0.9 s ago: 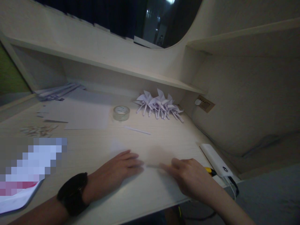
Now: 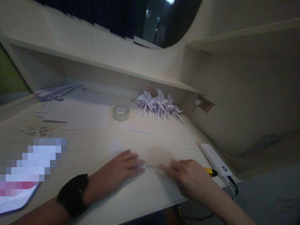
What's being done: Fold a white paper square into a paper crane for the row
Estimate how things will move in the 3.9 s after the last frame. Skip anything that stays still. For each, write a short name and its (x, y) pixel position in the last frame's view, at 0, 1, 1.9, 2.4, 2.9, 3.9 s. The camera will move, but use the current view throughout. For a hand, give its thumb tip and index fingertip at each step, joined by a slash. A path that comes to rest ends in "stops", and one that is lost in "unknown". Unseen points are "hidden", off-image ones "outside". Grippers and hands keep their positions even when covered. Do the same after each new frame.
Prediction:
left hand: (137, 173)/(149, 171) (134, 174)/(149, 171) (135, 174)/(148, 172) (134, 176)/(148, 172) (135, 177)/(148, 172) (131, 177)/(148, 172)

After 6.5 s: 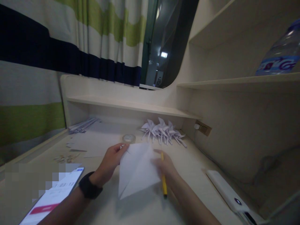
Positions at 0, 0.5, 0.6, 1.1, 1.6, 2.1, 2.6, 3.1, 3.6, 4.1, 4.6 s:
white paper square: (138, 167) (137, 162) (137, 162) (131, 156) (132, 156) (132, 156) (132, 156) (132, 156) (133, 156) (137, 155) (138, 155)
yellow utility knife: (164, 173) (160, 163) (159, 163) (156, 172) (149, 181) (148, 182) (148, 182) (148, 182) (149, 182) (153, 189) (153, 188)
left hand: (131, 144)/(133, 150) (132, 155)/(138, 153) (133, 157)/(138, 153) (128, 153)/(127, 155) (129, 155)/(128, 158) (129, 155)/(128, 157) (130, 155)/(128, 158) (129, 155)/(128, 158) (130, 157)/(130, 161) (130, 163)/(134, 153) (128, 165)/(134, 153)
right hand: (151, 159)/(154, 151) (149, 155)/(152, 148) (149, 156)/(152, 149) (146, 168)/(146, 157) (142, 175)/(139, 159) (141, 175)/(139, 158) (141, 176)/(139, 158) (142, 177)/(139, 159) (142, 176)/(140, 158) (139, 173)/(135, 164) (140, 171)/(135, 164)

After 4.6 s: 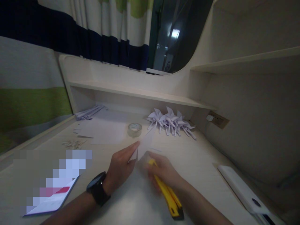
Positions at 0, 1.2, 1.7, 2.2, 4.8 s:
white paper square: (144, 146) (137, 145) (137, 144) (131, 141) (121, 138)
yellow utility knife: (162, 184) (180, 155) (180, 155) (184, 159) (184, 159)
left hand: (134, 156)/(140, 143) (134, 144)/(133, 138) (134, 143)/(132, 138) (127, 139)/(126, 134) unknown
right hand: (147, 163)/(141, 155) (175, 150)/(173, 149) (174, 150)/(173, 150) (139, 143)/(138, 141) (130, 144)/(129, 148)

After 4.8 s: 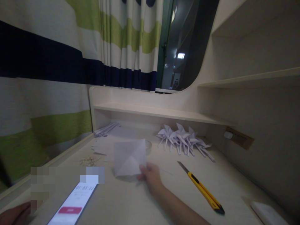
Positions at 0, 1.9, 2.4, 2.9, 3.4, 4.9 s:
white paper square: (130, 157) (131, 156) (136, 154) (162, 139) (169, 137) (150, 183)
right hand: (139, 165)/(138, 168) (141, 164)/(139, 167) (145, 157)/(147, 151) (175, 151)/(167, 153) (170, 153)/(168, 149) (166, 172)/(167, 172)

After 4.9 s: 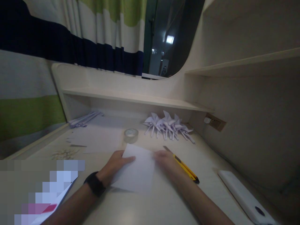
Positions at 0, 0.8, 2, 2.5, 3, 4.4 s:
white paper square: (136, 169) (135, 166) (132, 185) (133, 191) stops
left hand: (138, 157)/(138, 158) (129, 148)/(122, 141) (135, 162)/(134, 153) (136, 175)/(135, 175) (145, 179)/(142, 181) (139, 172)/(140, 174)
right hand: (153, 157)/(153, 157) (149, 164)/(150, 167) (148, 174)/(148, 173) (146, 171)/(149, 174) (146, 167)/(146, 168) (149, 168)/(146, 169)

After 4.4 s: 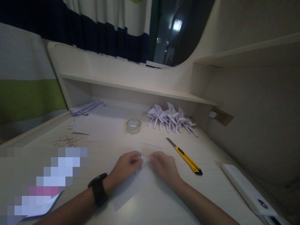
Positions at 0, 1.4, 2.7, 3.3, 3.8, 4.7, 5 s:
white paper square: (135, 180) (135, 179) (135, 181) (134, 180) (128, 174) (137, 179) (137, 175)
left hand: (142, 161)/(143, 163) (143, 160)/(143, 163) (142, 161)/(141, 168) (143, 161)/(144, 166) (122, 156)/(116, 152) (149, 173)/(148, 168) (148, 173)/(148, 169)
right hand: (152, 157)/(149, 158) (153, 163)/(146, 164) (152, 164)/(147, 163) (152, 163)/(147, 161) (154, 161)/(148, 160) (151, 154)/(152, 154) (152, 155)/(152, 153)

